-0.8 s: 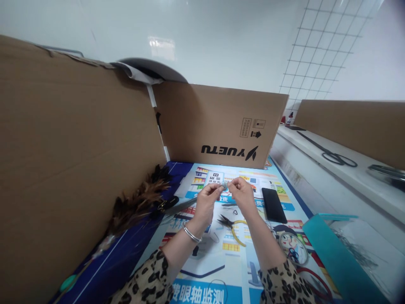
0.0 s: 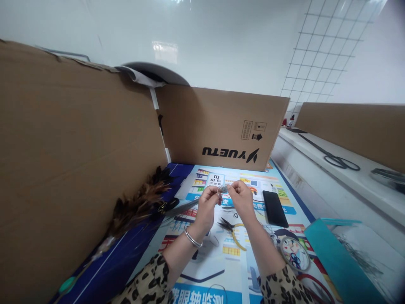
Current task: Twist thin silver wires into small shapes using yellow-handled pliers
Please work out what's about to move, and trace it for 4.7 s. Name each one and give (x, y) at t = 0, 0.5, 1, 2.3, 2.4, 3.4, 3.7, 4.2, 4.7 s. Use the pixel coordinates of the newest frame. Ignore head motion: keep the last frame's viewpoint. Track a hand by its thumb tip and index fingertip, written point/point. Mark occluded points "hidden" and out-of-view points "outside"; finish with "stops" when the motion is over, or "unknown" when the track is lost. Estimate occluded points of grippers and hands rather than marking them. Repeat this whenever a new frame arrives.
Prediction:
left hand: (220, 194)/(220, 192) (216, 187)/(217, 189) (219, 190)/(219, 194) (219, 189)/(218, 189) (219, 188)/(218, 189) (219, 189)/(217, 189) (219, 190)/(217, 190) (218, 191)/(217, 186) (219, 190)/(217, 184)
right hand: (230, 185)/(233, 192) (231, 185)/(233, 191) (233, 183)/(235, 189) (231, 185)/(230, 190) (229, 189)/(229, 188) (225, 191)/(227, 189) (226, 191)/(225, 187) (230, 189)/(226, 183) (230, 189)/(227, 182)

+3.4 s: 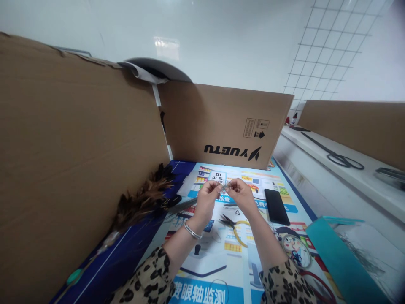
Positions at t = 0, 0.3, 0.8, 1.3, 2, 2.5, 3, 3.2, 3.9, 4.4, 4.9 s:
small twisted silver wire shape: (225, 187) (225, 186) (226, 185) (226, 185) (228, 184) (228, 185) (227, 185) (226, 186) (219, 224) stops
left hand: (221, 186)/(220, 186) (222, 187)/(219, 187) (220, 188)/(219, 183) (222, 187)/(219, 181) (224, 188)/(221, 181) (224, 188)/(221, 181) (222, 188)/(220, 184) (221, 187)/(219, 185) (214, 219)/(212, 219) (211, 222)/(210, 224) (213, 224)/(212, 222)
right hand: (227, 189)/(229, 187) (229, 188)/(227, 184) (232, 187)/(229, 180) (232, 186)/(229, 180) (234, 185)/(231, 178) (234, 185)/(231, 178) (233, 186)/(230, 179) (230, 188)/(228, 180) (228, 216)/(225, 218) (224, 225)/(225, 228) (224, 225)/(224, 229)

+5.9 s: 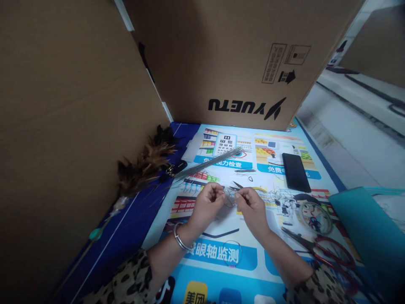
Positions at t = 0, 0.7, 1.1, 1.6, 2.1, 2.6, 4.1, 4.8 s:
left hand: (226, 195)/(222, 191) (228, 196)/(225, 188) (232, 205)/(227, 191) (225, 193)/(224, 192) (221, 188)/(223, 193) (222, 190)/(223, 194) (223, 192)/(221, 190) (220, 190)/(218, 189)
right hand: (238, 195)/(238, 198) (238, 194)/(238, 195) (237, 195)/(238, 196) (236, 195)/(237, 196) (237, 195)/(237, 196) (239, 194)/(238, 194) (237, 196)/(237, 195) (231, 202)/(232, 200)

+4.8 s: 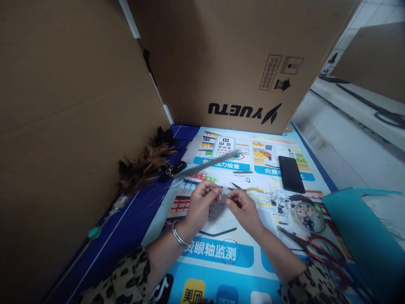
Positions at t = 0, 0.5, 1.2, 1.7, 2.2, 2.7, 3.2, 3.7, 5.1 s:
right hand: (229, 201)/(230, 199) (228, 202)/(226, 194) (227, 202)/(233, 199) (228, 201)/(234, 198) (231, 198)/(226, 194) (228, 203)/(227, 195) (229, 200)/(231, 200) (230, 199)/(230, 195) (239, 195)/(230, 191)

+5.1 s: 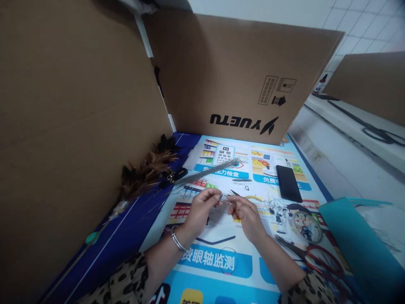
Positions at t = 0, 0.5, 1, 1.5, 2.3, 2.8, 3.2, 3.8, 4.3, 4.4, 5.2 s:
right hand: (238, 202)/(230, 199) (236, 202)/(230, 205) (229, 213)/(225, 202) (227, 213)/(225, 203) (233, 210)/(231, 199) (229, 209)/(228, 199) (230, 203)/(233, 194) (228, 206)/(230, 198) (233, 204)/(232, 195) (233, 204)/(233, 194) (228, 209)/(229, 198)

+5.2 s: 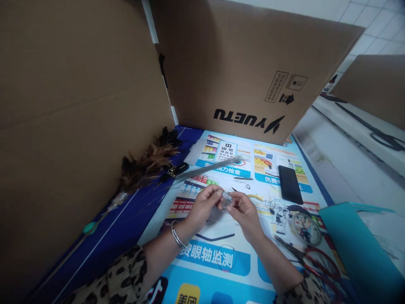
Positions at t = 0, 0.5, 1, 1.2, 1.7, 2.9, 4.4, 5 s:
right hand: (229, 207)/(231, 196) (229, 206)/(231, 196) (232, 208)/(231, 195) (229, 207)/(233, 194) (235, 206)/(236, 193) (233, 204)/(233, 195) (238, 199)/(237, 194) (236, 204)/(238, 195)

